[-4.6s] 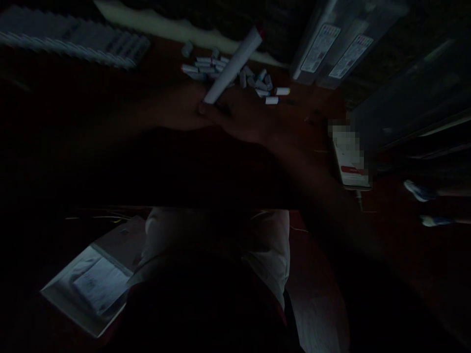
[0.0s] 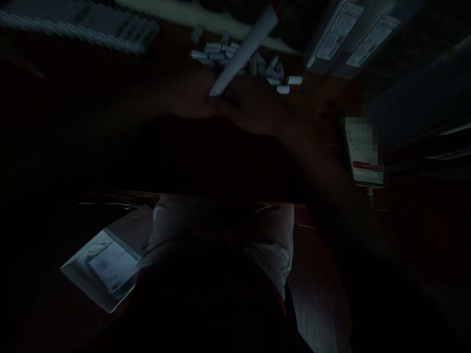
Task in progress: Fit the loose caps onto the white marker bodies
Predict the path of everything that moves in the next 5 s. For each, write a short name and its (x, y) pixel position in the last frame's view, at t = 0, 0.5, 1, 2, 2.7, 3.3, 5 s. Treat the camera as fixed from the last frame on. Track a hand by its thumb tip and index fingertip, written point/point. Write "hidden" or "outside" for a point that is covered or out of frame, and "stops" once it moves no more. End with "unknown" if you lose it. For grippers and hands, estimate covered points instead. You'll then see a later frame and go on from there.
white marker with red end: (245, 51) (246, 69) (240, 70) (243, 72) stops
right hand: (213, 99)/(219, 103) (209, 99)/(217, 109) (210, 89)/(216, 107) (224, 43)/(224, 80) (224, 52)/(227, 88) (223, 52)/(229, 91) (213, 56)/(222, 95)

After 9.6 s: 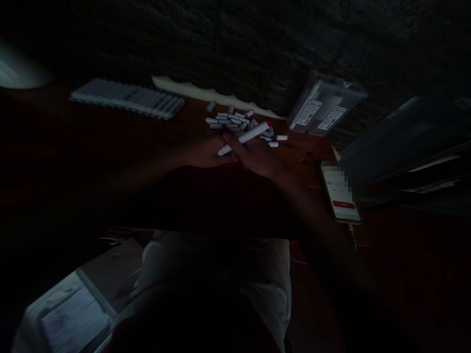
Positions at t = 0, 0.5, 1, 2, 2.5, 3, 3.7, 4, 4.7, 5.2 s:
right hand: (225, 137)/(231, 157) (226, 135)/(229, 154) (225, 135)/(230, 156) (226, 136)/(231, 156) (224, 137)/(231, 155) (225, 136)/(231, 155) (233, 127)/(233, 142) (242, 126)/(240, 141) (238, 128)/(237, 142) (237, 126)/(238, 140)

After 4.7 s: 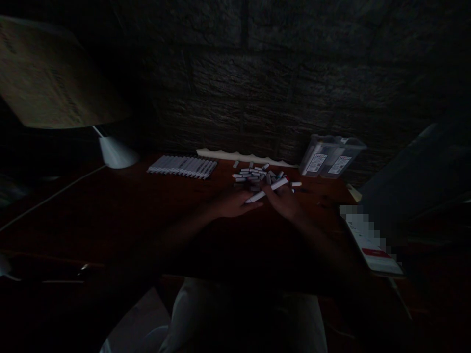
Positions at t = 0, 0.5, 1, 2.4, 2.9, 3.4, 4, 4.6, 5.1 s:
white marker with red end: (267, 190) (268, 189) (267, 191) (272, 187) (265, 180) (263, 175) (262, 178) (342, 121) hidden
white marker cap: hidden hidden hidden hidden hidden hidden (292, 166) (377, 100) hidden
left hand: (261, 205)/(259, 205) (261, 204)/(260, 202) (262, 205)/(256, 206) (262, 198)/(262, 196) (259, 185)/(252, 199) (252, 173)/(251, 178) (260, 188)/(257, 182) (255, 186)/(259, 187) (244, 179)/(245, 174)
right hand: (261, 183)/(261, 192) (261, 182)/(261, 191) (261, 183)/(261, 190) (274, 176)/(273, 188) (297, 160)/(289, 184) (279, 169)/(283, 186) (288, 161)/(282, 176) (367, 97)/(367, 106) (322, 133)/(321, 135)

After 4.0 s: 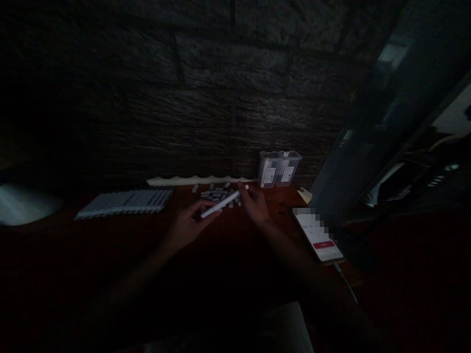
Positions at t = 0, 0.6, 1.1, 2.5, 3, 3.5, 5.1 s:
white marker with red end: (220, 204) (279, 144) hidden hidden hidden hidden hidden
white marker body: hidden hidden hidden (188, 200) (216, 228) (214, 224) (218, 229)
white marker cap: (245, 187) (297, 128) hidden hidden hidden hidden hidden
left hand: (219, 214)/(217, 208) (214, 214)/(219, 213) (204, 208)/(206, 201) (187, 206)/(193, 205) (216, 229)/(219, 229) (217, 220)/(219, 222) (218, 229)/(222, 224)
right hand: (240, 185)/(239, 198) (290, 127)/(293, 131) (266, 155)/(267, 155) (229, 201)/(226, 200) (239, 189)/(236, 187) (238, 195)/(238, 195) (245, 210)/(245, 205)

